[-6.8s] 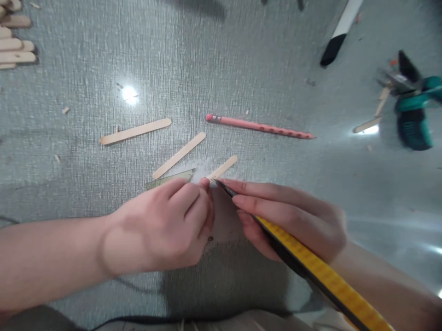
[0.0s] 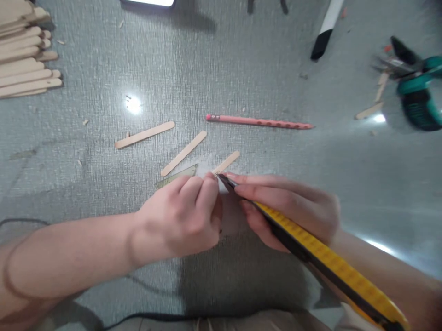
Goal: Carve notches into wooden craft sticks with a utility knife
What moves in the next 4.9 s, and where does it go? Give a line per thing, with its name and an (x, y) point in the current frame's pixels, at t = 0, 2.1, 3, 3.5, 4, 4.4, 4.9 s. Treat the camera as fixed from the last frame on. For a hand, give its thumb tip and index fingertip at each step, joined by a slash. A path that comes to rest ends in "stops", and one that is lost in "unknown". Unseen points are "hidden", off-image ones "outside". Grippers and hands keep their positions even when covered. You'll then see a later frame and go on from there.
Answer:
yellow and black utility knife: (312, 252) hidden (304, 256) (301, 253) (308, 253) (314, 252) (297, 253)

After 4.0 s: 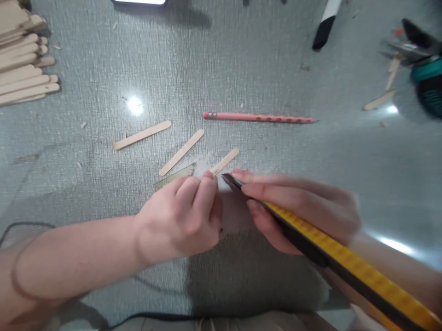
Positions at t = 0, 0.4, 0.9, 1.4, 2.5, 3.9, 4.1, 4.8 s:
yellow and black utility knife: (310, 253) (316, 253) (298, 253) (340, 246) (366, 239) (352, 197) (350, 204) (346, 227)
notched wooden craft stick: (219, 166) (218, 166) (219, 167) (218, 166) (218, 172) (228, 175) (233, 173) (212, 172)
left hand: (214, 195)/(213, 188) (216, 196)/(213, 191) (215, 194)/(216, 188) (213, 192)/(218, 185) (202, 185)/(210, 184) (212, 193)/(222, 187) (218, 191)/(236, 179) (196, 163)/(205, 163)

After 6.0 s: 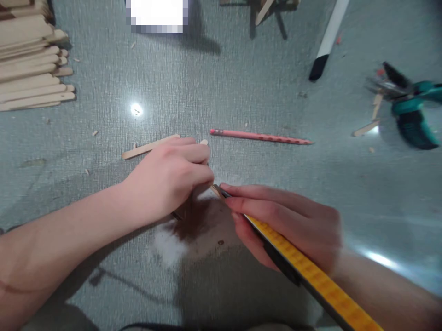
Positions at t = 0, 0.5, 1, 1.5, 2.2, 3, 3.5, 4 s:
yellow and black utility knife: (296, 259) (292, 271) (305, 265) (295, 255) (301, 254) (296, 257) (293, 268) (332, 271)
left hand: (207, 174)/(206, 190) (203, 171)/(208, 189) (202, 170)/(206, 191) (204, 172)/(205, 191) (203, 171)/(202, 192) (205, 170)/(204, 190) (201, 170)/(204, 189) (199, 169)/(204, 186)
right hand: (239, 213)/(226, 211) (244, 222)/(225, 215) (254, 221)/(237, 209) (242, 213)/(228, 206) (239, 211)/(230, 205) (239, 215)/(223, 203) (242, 219)/(216, 214) (264, 224)/(255, 212)

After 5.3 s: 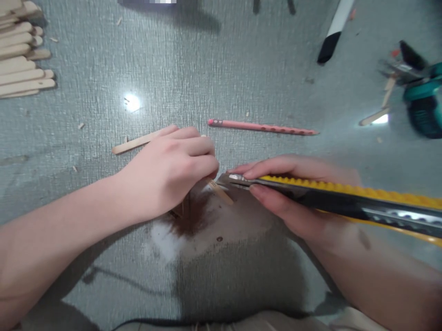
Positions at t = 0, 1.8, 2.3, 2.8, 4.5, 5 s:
yellow and black utility knife: (331, 199) (314, 241) (307, 229) (300, 217) hidden (254, 208)
notched wooden craft stick: (217, 189) (199, 190) (201, 186) (202, 190) (200, 215) (198, 216)
left hand: (206, 166)/(204, 180) (196, 167)/(210, 182) (200, 174)/(209, 188) (200, 175)/(212, 187) (212, 201)/(195, 211) (209, 192)/(199, 202)
right hand: (249, 185)/(245, 180) (276, 208)/(263, 201) unknown

